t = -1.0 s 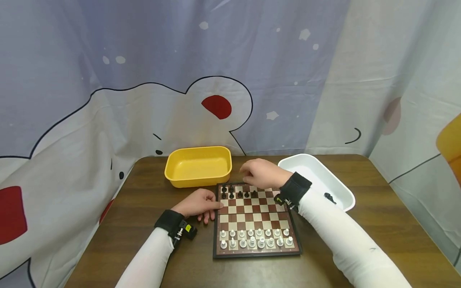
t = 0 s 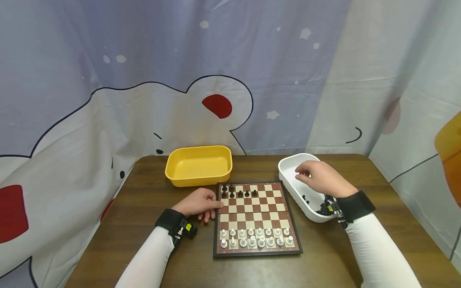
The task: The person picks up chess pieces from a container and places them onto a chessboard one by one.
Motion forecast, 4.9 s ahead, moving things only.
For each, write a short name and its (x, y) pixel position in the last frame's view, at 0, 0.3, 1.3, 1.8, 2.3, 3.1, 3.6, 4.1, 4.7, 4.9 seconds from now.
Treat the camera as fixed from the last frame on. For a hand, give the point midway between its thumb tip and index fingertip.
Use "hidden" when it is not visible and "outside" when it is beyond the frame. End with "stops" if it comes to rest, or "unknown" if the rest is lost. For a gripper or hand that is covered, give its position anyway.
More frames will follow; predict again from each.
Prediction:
black chess queen: hidden hidden hidden hidden (309, 205) (309, 204) (309, 201) (309, 200) (306, 197) (305, 195)
right hand: (292, 174) (294, 176) (294, 189) (296, 195) (298, 196) (298, 196) (297, 196) (296, 195) (294, 192) (294, 190)

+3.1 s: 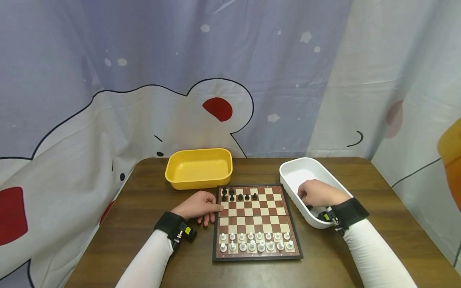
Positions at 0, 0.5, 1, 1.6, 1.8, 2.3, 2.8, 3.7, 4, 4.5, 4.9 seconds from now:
black chess queen: (310, 207) (309, 205) (310, 203) (307, 200) (305, 198) (302, 192) (297, 184) (268, 180) (258, 183) (249, 188) (247, 190)
right hand: (298, 200) (297, 200) (297, 199) (295, 195) (294, 193) (295, 187) (292, 180) (263, 176) (254, 180) (245, 185) (242, 186)

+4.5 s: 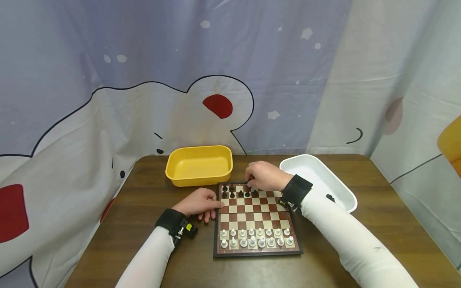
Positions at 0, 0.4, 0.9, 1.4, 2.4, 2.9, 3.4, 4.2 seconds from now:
right hand: (245, 183) (243, 184) (243, 183) (243, 184) (272, 171) (291, 172) (293, 180) (294, 190)

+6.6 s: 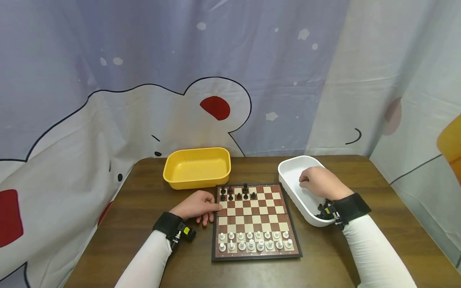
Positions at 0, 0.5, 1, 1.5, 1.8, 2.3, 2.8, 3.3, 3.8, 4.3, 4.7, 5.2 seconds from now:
black chess pawn: (303, 185) (293, 175) (272, 184) (263, 192) stops
right hand: (296, 183) (288, 174) (268, 182) (259, 189) (258, 193) (257, 194) (257, 194) (265, 186) (288, 179) (305, 185) (318, 191) (321, 192)

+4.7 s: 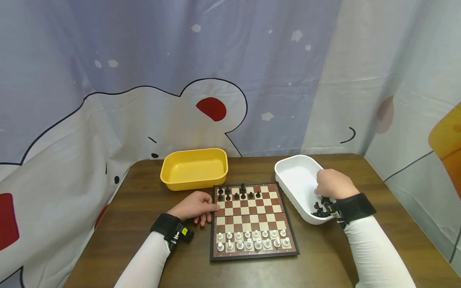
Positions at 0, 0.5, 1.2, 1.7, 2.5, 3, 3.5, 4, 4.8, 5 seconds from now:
black chess bishop: hidden hidden hidden hidden hidden (306, 180) (301, 179) (298, 178) (274, 175) (262, 176)
right hand: (314, 189) (317, 190) (316, 196) (314, 194) (307, 191) (301, 180) (297, 179) (293, 176) (270, 174) (259, 175)

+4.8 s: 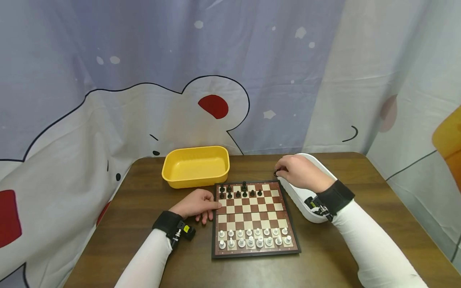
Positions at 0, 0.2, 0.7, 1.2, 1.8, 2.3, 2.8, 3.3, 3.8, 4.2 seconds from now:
black chess bishop: (276, 174) (264, 174) (247, 176) (237, 182) (237, 187) stops
right hand: (272, 172) (260, 173) (242, 175) (234, 180) (234, 186) (235, 187) (234, 183) (253, 170) (282, 171) (295, 177)

